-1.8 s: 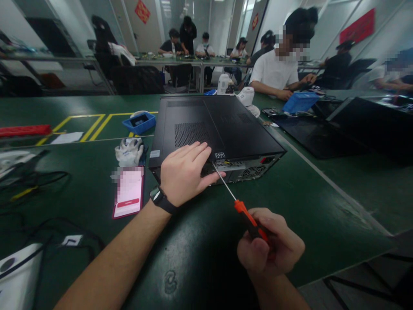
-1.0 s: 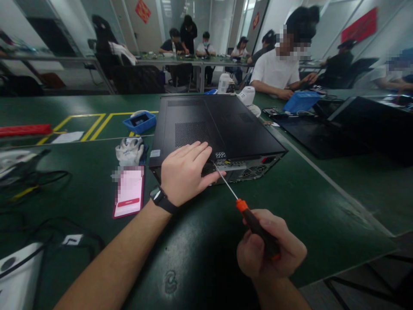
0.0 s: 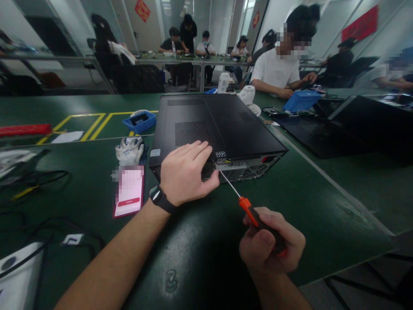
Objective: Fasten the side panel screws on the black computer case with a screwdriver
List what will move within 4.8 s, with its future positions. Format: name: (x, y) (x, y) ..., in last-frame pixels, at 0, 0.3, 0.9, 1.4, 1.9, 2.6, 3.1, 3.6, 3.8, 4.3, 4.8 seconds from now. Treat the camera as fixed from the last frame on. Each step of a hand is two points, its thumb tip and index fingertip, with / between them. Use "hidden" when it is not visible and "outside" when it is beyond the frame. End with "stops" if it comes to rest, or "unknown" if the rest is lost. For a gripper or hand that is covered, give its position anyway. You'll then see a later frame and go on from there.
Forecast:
orange and black screwdriver: (245, 205) (245, 205) (245, 205) (243, 205) (242, 206) (240, 206) (240, 206) (242, 205) (239, 207) (239, 206) (234, 206)
right hand: (255, 229)/(268, 217) (254, 230)/(266, 217) (255, 230)/(266, 217) (253, 235)/(265, 220) (251, 240)/(260, 222) (249, 243)/(257, 222) (250, 231)/(259, 220) (250, 235)/(260, 224) (247, 239)/(256, 222) (248, 237)/(256, 224) (237, 232)/(247, 221)

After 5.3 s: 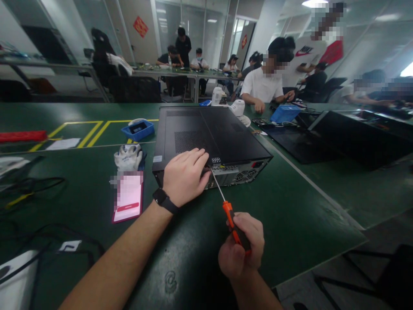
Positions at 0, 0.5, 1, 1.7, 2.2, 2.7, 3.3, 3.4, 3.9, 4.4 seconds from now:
right hand: (236, 245)/(236, 223) (234, 242)/(235, 223) (237, 236)/(238, 219) (237, 235)/(241, 222) (234, 238)/(240, 222) (234, 236)/(240, 222) (237, 236)/(242, 222) stops

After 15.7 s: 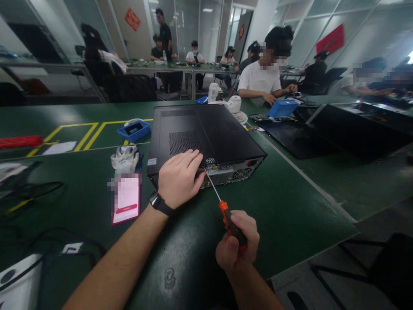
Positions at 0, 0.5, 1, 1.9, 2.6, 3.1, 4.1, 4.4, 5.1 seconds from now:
right hand: (232, 238)/(233, 220) (235, 240)/(233, 220) (232, 236)/(237, 221) (234, 233)/(239, 221) (230, 230)/(236, 220) (229, 231)/(235, 219) (227, 229)/(234, 220) (230, 236)/(234, 219) (229, 233)/(233, 219)

